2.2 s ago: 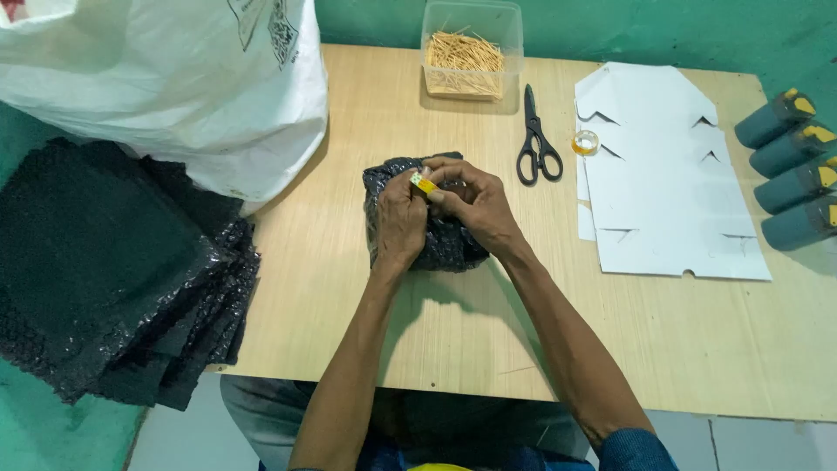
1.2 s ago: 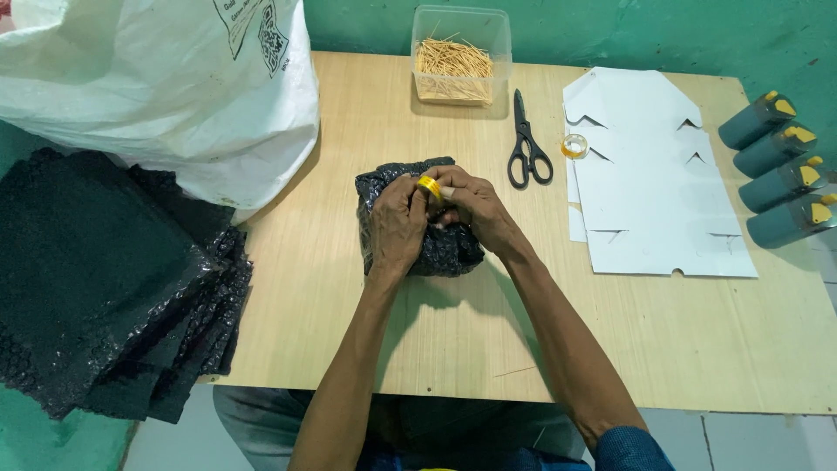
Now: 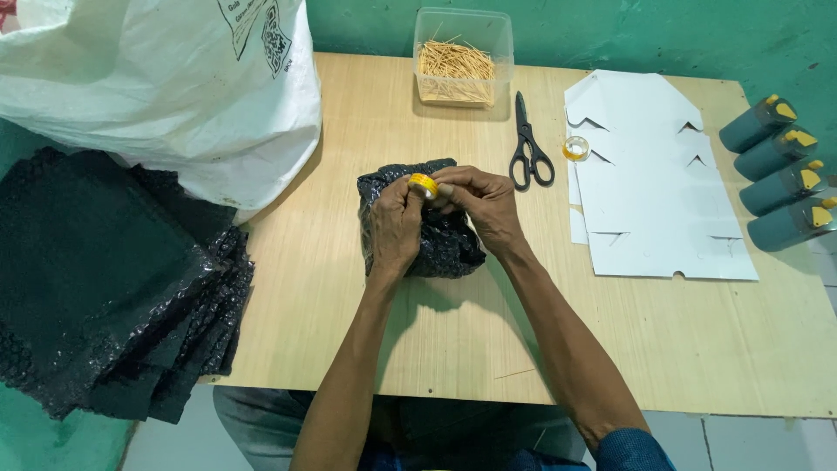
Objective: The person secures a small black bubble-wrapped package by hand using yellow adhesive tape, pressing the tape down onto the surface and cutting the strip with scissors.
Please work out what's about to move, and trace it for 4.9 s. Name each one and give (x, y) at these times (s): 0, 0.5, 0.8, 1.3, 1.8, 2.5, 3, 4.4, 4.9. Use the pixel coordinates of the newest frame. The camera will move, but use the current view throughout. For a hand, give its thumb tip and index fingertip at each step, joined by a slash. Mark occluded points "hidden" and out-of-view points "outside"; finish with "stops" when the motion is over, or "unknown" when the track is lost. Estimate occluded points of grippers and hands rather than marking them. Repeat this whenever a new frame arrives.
left hand: (416, 180)/(419, 206) (425, 188)/(428, 180) (418, 183)/(424, 194) (413, 180)/(419, 194) (434, 206)/(425, 163) (438, 192)/(427, 170) (431, 179)/(429, 171) (414, 173)/(426, 182) (413, 173)/(428, 177)
right hand: (437, 186)/(434, 178) (436, 186)/(434, 192) (439, 183)/(433, 191) (426, 201)/(423, 186) (434, 186)/(445, 164) (445, 184)/(440, 174) (436, 197)/(429, 184) (428, 198)/(424, 183) (432, 192)/(425, 178)

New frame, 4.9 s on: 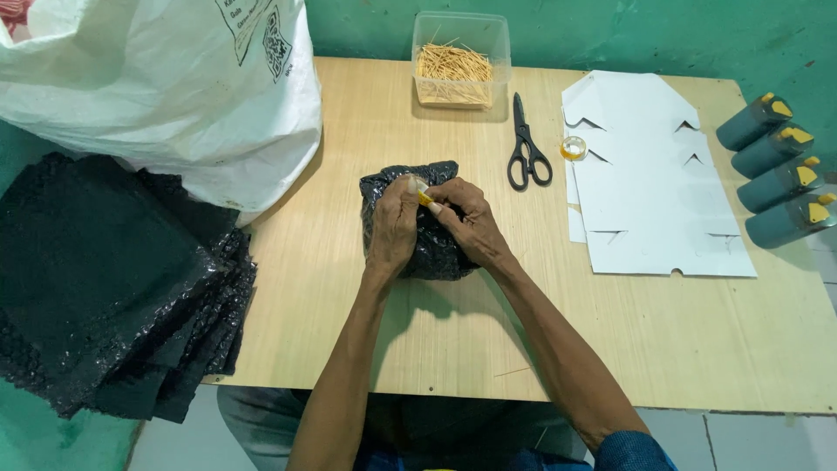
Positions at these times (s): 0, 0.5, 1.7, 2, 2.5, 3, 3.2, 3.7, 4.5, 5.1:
small yellow tape roll: (421, 192) (430, 195) (436, 194) stops
left hand: (412, 180)/(427, 183) (445, 207)/(433, 168) (443, 209)/(430, 184) (440, 214)/(431, 188) (447, 212)/(428, 179) stops
right hand: (431, 198)/(424, 184) (443, 197)/(429, 196) (443, 198)/(431, 210) (440, 203)/(432, 215) (443, 204)/(430, 208) (444, 202)/(431, 210) stops

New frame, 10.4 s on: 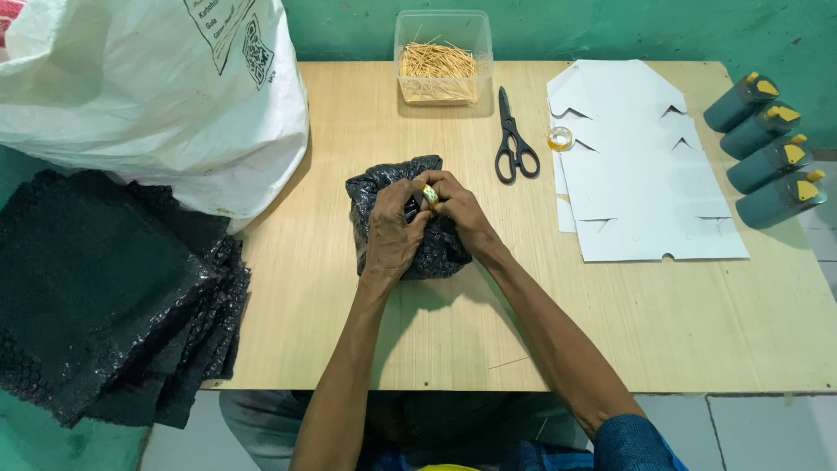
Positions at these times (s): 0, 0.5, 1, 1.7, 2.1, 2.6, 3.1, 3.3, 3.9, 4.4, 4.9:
left hand: (434, 207)/(424, 178) (430, 203)/(416, 175) (432, 206)/(423, 170) (430, 203)/(421, 175) (426, 205)/(416, 176) (428, 205)/(418, 178) (431, 205)/(419, 179) (431, 206)/(418, 180) (433, 202)/(423, 177) (430, 201)/(425, 174) (430, 200)/(409, 168)

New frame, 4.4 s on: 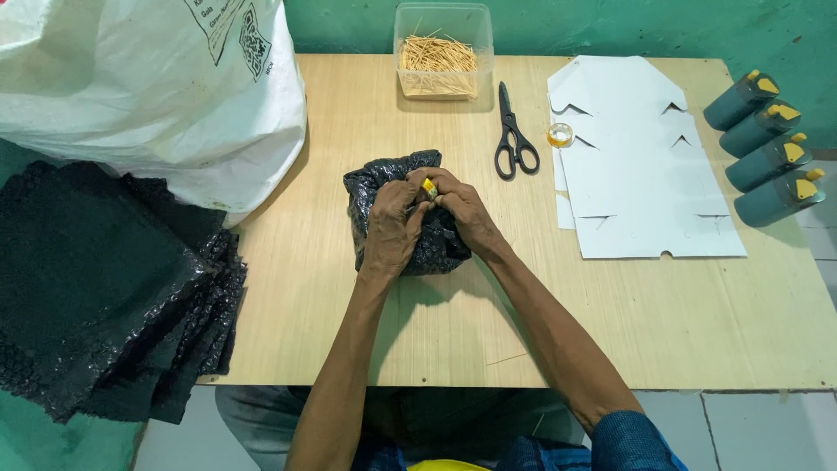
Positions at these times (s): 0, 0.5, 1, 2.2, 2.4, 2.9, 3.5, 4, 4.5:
left hand: (431, 197)/(426, 170) (431, 196)/(411, 164) (427, 198)/(409, 168) (430, 199)/(413, 173) (429, 197)/(412, 169) (432, 206)/(416, 173) (431, 206)/(422, 175) stops

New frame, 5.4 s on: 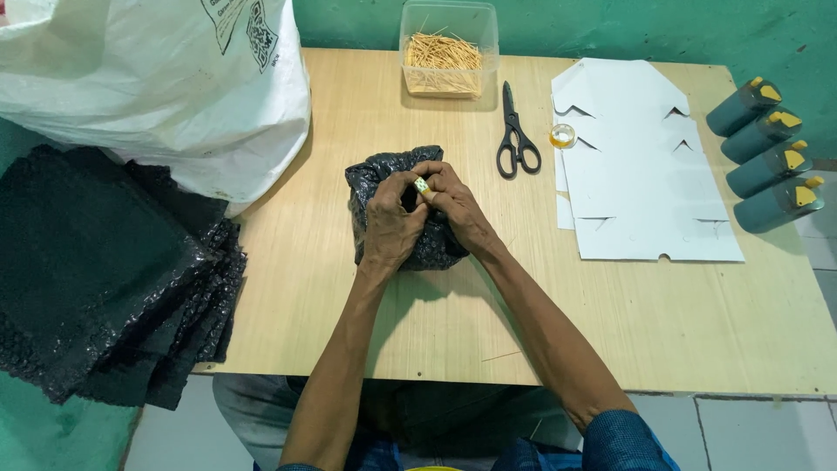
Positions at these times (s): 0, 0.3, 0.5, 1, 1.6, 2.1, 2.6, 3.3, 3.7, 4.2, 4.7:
left hand: (427, 199)/(421, 178) (426, 198)/(421, 182) (428, 199)/(419, 179) (425, 197)/(419, 176) (435, 207)/(421, 176) (431, 197)/(415, 167) (428, 192)/(414, 162) (434, 194)/(417, 164) (435, 192)/(414, 170) (431, 192)/(408, 157) (422, 190)/(411, 158)
right hand: (425, 193)/(416, 204) (423, 190)/(416, 183) (422, 191)/(412, 200) (424, 189)/(415, 203) (434, 204)/(419, 206) (428, 182)/(414, 196) (431, 176)/(422, 196) (436, 177)/(419, 188) (438, 174)/(421, 182) (428, 180)/(416, 181) (423, 185)/(411, 188)

